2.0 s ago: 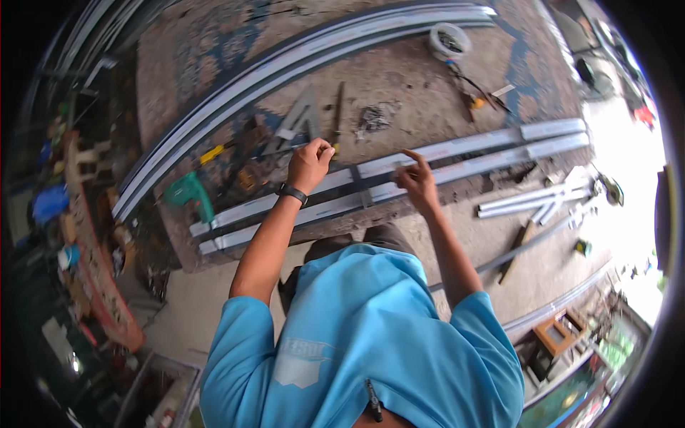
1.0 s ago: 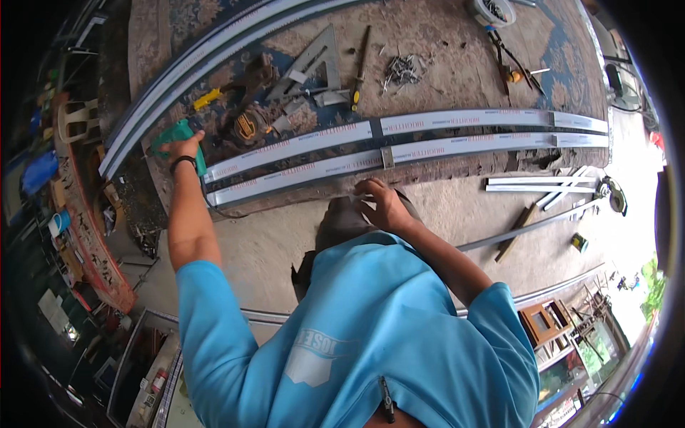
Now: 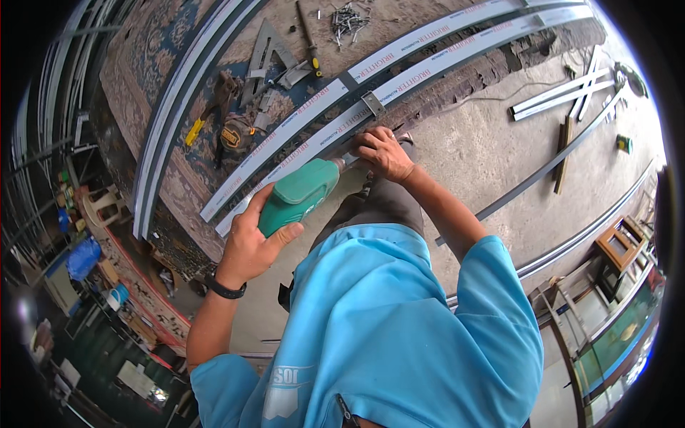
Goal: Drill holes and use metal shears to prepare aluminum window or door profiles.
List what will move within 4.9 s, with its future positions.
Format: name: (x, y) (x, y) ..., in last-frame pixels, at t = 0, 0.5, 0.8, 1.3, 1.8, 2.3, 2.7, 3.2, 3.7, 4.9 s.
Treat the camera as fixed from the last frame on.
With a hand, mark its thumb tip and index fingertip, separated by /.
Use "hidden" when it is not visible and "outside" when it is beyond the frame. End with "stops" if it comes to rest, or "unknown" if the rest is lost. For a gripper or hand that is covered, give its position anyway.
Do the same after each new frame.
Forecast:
green electric drill: (300, 194) (316, 187) (327, 180) (326, 184) (326, 198) (326, 197) (327, 199) (304, 166) (300, 157) (363, 170)
left hand: (301, 228)/(280, 184) (308, 223)/(285, 176) (316, 221)/(296, 170) (315, 224)/(293, 174) (319, 239)/(294, 190) (318, 231)/(293, 189) (318, 223)/(293, 186) (305, 178)/(290, 159) (291, 169)/(283, 155) (333, 209)/(317, 153)
right hand: (363, 161)/(359, 155) (359, 165)/(355, 153) (358, 165)/(354, 154) (357, 166)/(353, 156) (356, 164)/(352, 157) (357, 164)/(353, 156) (356, 162)/(352, 154) (355, 163)/(352, 156) (358, 163)/(357, 156) (353, 165)/(351, 138)

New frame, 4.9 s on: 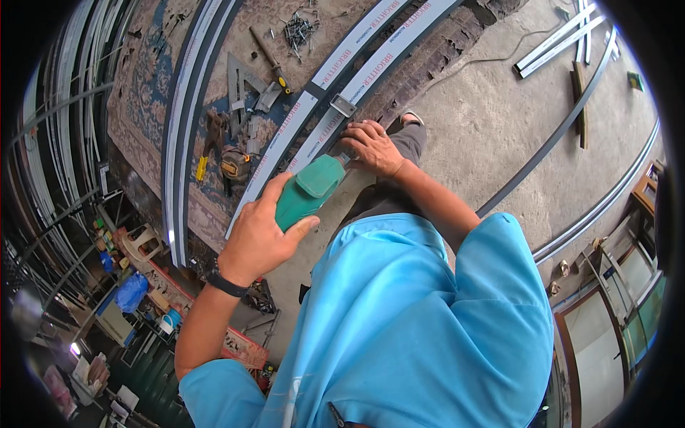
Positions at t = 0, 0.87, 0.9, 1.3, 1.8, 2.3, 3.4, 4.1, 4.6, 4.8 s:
green electric drill: (310, 189) (312, 206) (311, 206) (306, 206) (284, 185) (302, 208) (205, 277) (209, 221) (204, 225) (204, 225)
small aluminum angle bracket: (345, 160) (345, 159) (345, 159) (343, 160) (344, 161) (344, 162) (357, 157) (378, 96) (321, 102) (321, 89)
left hand: (314, 222)/(290, 174) (318, 240)/(290, 198) (318, 240)/(290, 198) (314, 236)/(287, 199) (290, 201)/(279, 183) (300, 243)/(287, 198) (211, 307)/(214, 275) (227, 210)/(204, 215) (309, 105)/(312, 94) (323, 96)/(323, 92)
right hand: (351, 167)/(341, 142) (350, 167)/(340, 143) (350, 167)/(340, 143) (351, 166)/(342, 152) (352, 167)/(349, 155) (352, 167)/(350, 155) (367, 162)/(354, 148) (377, 103)/(374, 95) (326, 94)/(321, 95) (331, 88)/(326, 86)

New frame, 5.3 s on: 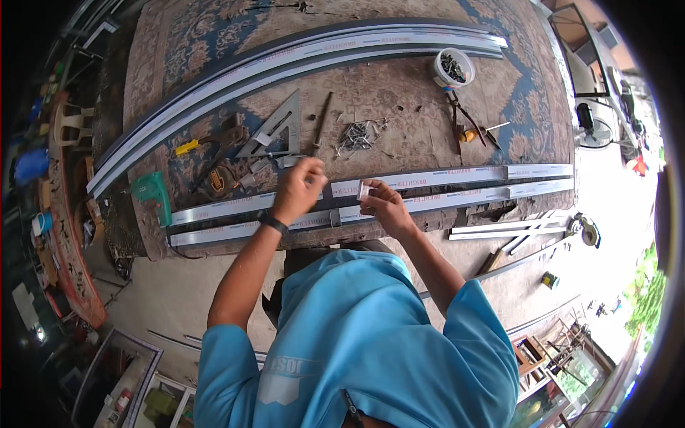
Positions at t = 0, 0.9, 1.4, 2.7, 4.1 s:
small aluminum angle bracket: (364, 192) (362, 182) (362, 184) (332, 185) (336, 190)
left hand: (326, 181)/(322, 166) (321, 215)/(319, 192) (328, 202)/(327, 179) (332, 203)/(331, 180) (338, 199)/(333, 176)
right hand: (365, 199)/(363, 185) (364, 189)/(362, 177) (365, 186)/(362, 176) (329, 193)/(340, 194) (348, 183)/(351, 179)

